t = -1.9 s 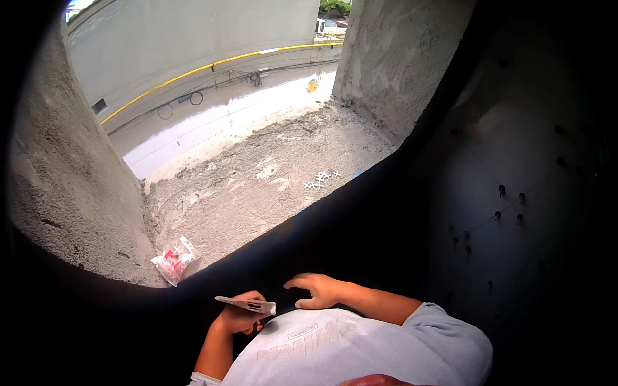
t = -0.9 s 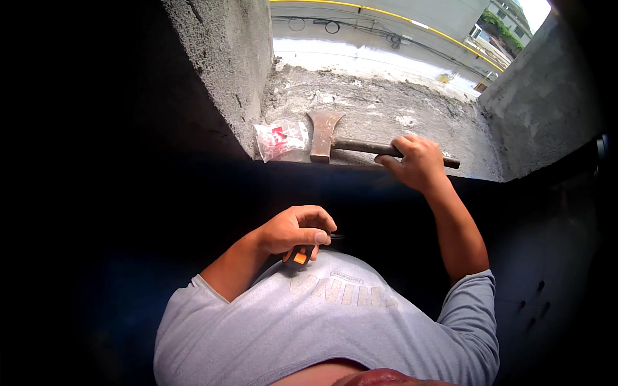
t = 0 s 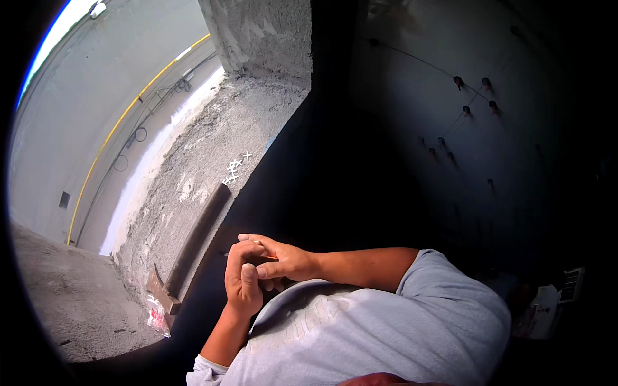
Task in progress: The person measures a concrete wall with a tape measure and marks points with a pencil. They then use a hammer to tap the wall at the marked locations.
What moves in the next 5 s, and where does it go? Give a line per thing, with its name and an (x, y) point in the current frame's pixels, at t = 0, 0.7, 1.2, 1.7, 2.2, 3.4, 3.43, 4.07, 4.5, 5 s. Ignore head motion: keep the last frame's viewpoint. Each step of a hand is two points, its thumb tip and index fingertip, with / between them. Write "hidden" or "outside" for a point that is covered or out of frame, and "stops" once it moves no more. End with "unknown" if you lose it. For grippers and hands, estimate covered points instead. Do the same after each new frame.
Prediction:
orange and black tape measure: (263, 274) (389, 210) (454, 205) (407, 190) (368, 204) (389, 204) (389, 204) (388, 203) (392, 198) (398, 201)
left hand: (258, 268)/(262, 251) (354, 170)/(353, 163) (240, 82)/(236, 74) (229, 117)/(216, 108) (220, 118)/(209, 113) (225, 114)/(212, 111) (226, 115)/(212, 111) (225, 115)/(211, 112) (229, 114)/(213, 110) (234, 129)/(215, 122)
right hand: (258, 272)/(245, 238) (381, 208)/(388, 208) (452, 198)/(454, 194) (401, 182)/(402, 182) (359, 197)/(360, 198) (384, 194)/(384, 196) (384, 194)/(384, 196) (382, 192)/(383, 194) (386, 190)/(388, 191) (402, 194)/(402, 198)

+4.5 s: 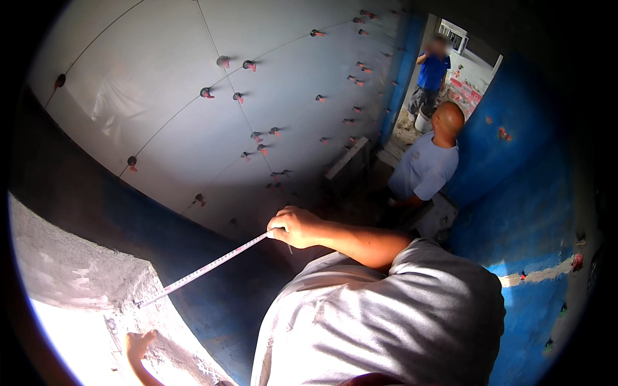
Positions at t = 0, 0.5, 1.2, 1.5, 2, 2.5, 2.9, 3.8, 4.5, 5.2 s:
orange and black tape measure: (282, 231) (286, 229) (134, 231) (120, 228) (126, 220) (128, 226) (128, 221) stops
left hand: (152, 334)/(145, 346) (168, 339)/(157, 350) (162, 325)/(149, 329) (162, 324)/(149, 327) (162, 324)/(149, 329) (162, 324)/(149, 329) (162, 322)/(149, 325) (112, 314)/(113, 322) (87, 290)/(75, 300) (92, 285)/(74, 300)
right hand: (271, 235)/(273, 231) (281, 223)/(286, 223) (116, 236)/(127, 228) (103, 234)/(114, 225) (107, 224)/(122, 216) (104, 231)/(114, 222) (105, 226)/(115, 218) stops

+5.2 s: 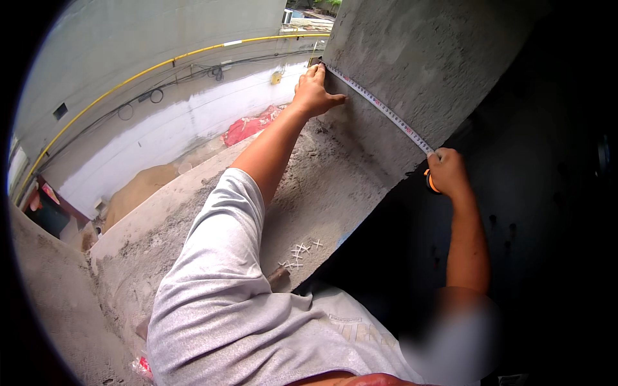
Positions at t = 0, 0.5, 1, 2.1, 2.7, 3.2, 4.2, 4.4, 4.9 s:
left hand: (344, 99)/(319, 64) (336, 65)/(316, 62) (331, 69)/(325, 62) (329, 69)/(318, 60) (331, 69)/(320, 60) (332, 69)/(320, 61) (345, 80)/(318, 62) (351, 85)/(316, 61) (373, 103)/(334, 71)

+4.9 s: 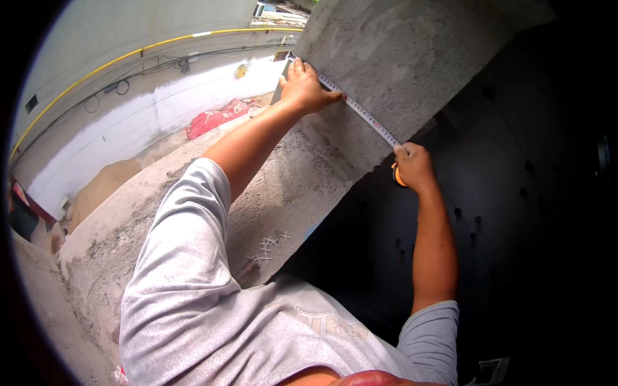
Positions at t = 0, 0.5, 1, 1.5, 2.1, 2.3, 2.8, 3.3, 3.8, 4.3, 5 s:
left hand: (341, 97)/(304, 64) (341, 96)/(310, 68) (312, 72)/(300, 67) (320, 78)/(299, 64) (327, 84)/(300, 64) (341, 98)/(306, 67) (366, 119)/(332, 83) (342, 96)/(304, 56) (317, 76)/(295, 56) (310, 69)/(296, 56) (311, 69)/(294, 55)

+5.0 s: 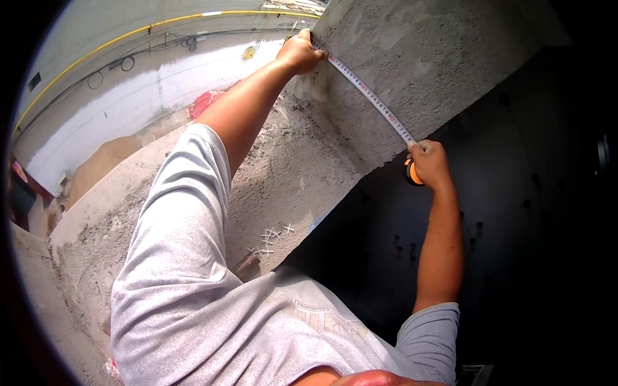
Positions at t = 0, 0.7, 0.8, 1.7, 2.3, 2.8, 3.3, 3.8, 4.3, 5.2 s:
left hand: (327, 54)/(310, 38) (327, 55)/(310, 38) (328, 56)/(309, 39) (344, 70)/(304, 30) (344, 71)/(304, 30) (344, 70)/(303, 29) (346, 70)/(303, 29) (347, 70)/(315, 33) (348, 70)/(324, 45) (351, 72)/(333, 53)

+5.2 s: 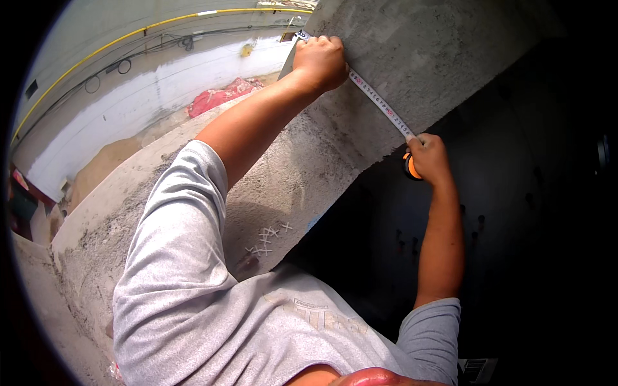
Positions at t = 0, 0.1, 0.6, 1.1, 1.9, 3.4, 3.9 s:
orange and black tape measure: (412, 166) (412, 166) (412, 167) (412, 166) (391, 173) hidden hidden
left hand: (346, 67)/(328, 48) (352, 69)/(334, 50) (364, 83)/(338, 52) (365, 81)/(338, 52) (363, 79)/(336, 39) (328, 42)/(312, 19) (341, 54)/(326, 31)
right hand: (409, 136)/(416, 154) (409, 136)/(414, 154) (408, 137)/(412, 153) (408, 137)/(412, 152) (392, 145)/(395, 160) (284, 170)/(307, 145) (284, 168)/(300, 141)

